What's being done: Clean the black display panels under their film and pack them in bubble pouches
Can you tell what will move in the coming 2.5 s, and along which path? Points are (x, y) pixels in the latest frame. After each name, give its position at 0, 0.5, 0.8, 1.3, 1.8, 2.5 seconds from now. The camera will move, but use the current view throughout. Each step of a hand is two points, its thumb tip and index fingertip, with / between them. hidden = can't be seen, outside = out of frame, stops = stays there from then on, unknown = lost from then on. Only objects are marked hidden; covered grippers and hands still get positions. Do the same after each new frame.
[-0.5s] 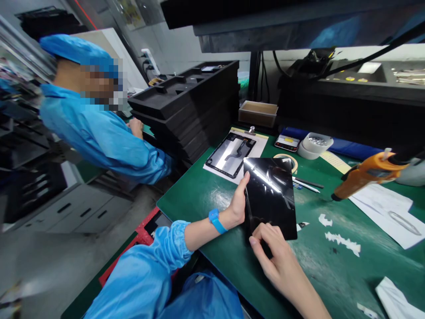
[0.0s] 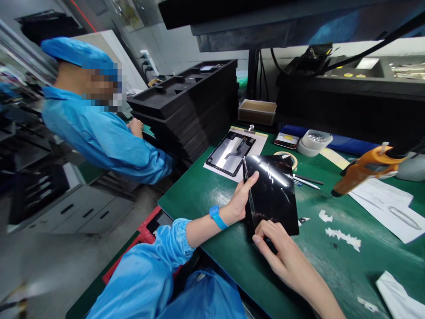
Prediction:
black display panel: (271, 197) (273, 199) (275, 201) (285, 250) (287, 266) (288, 236)
clear protective film: (271, 195) (271, 196) (275, 198) (304, 212) (311, 220) (294, 211)
right hand: (254, 232)/(259, 247) (254, 233)/(260, 248) (259, 235)/(265, 249) (315, 214)/(313, 210) (315, 214)/(312, 215) (286, 220)/(283, 225)

